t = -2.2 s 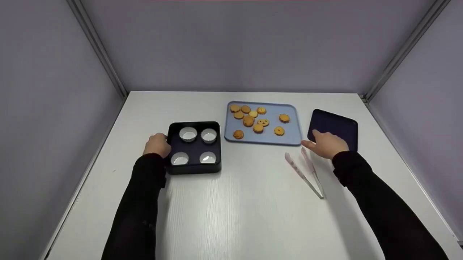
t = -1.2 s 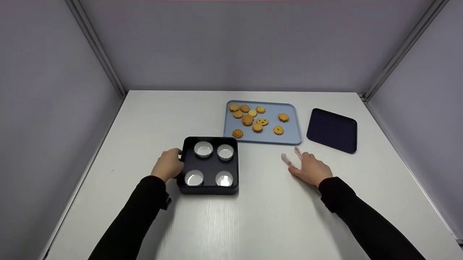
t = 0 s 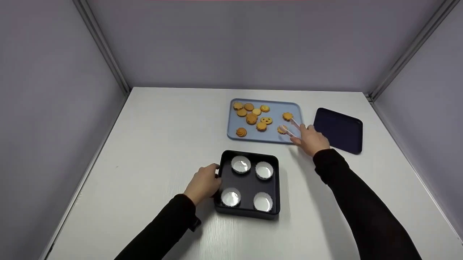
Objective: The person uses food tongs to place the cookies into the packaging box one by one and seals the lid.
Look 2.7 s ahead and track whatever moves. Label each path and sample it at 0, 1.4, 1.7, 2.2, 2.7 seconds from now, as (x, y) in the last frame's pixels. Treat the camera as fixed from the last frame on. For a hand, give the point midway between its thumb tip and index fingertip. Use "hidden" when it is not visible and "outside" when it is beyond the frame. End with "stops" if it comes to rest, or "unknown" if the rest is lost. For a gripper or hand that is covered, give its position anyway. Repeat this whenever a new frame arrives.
pink-tipped food tongs: (298, 136) (294, 137) (292, 133) (290, 128) (282, 139)
round cookie with center hole: (282, 130) (281, 130) (279, 126) (272, 121) (263, 136)
right hand: (296, 133) (291, 139) (290, 135) (286, 131) (282, 140)

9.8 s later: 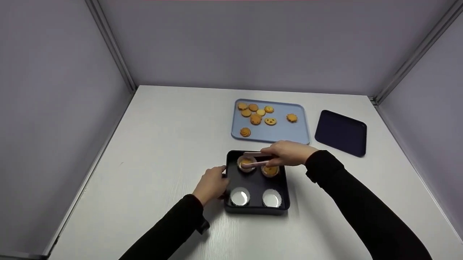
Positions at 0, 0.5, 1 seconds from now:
pink-tipped food tongs: (263, 158) (262, 148) (269, 134)
right hand: (267, 164) (263, 148) (265, 134)

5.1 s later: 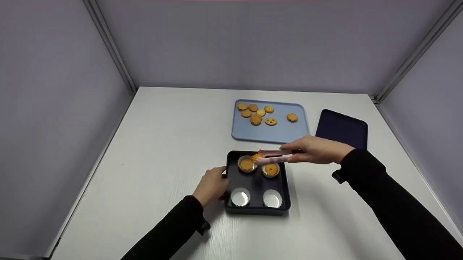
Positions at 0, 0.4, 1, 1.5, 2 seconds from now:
pink-tipped food tongs: (281, 156) (286, 171) (291, 183) (291, 185) (288, 180)
golden-brown swirl cookie: (258, 158) (266, 177) (272, 191) (271, 195) (271, 199)
right hand: (283, 158) (294, 174) (296, 188) (291, 191) (293, 184)

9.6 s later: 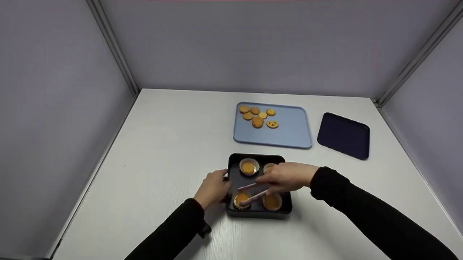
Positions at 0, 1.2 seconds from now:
pink-tipped food tongs: (261, 190) (282, 142)
right hand: (261, 190) (284, 142)

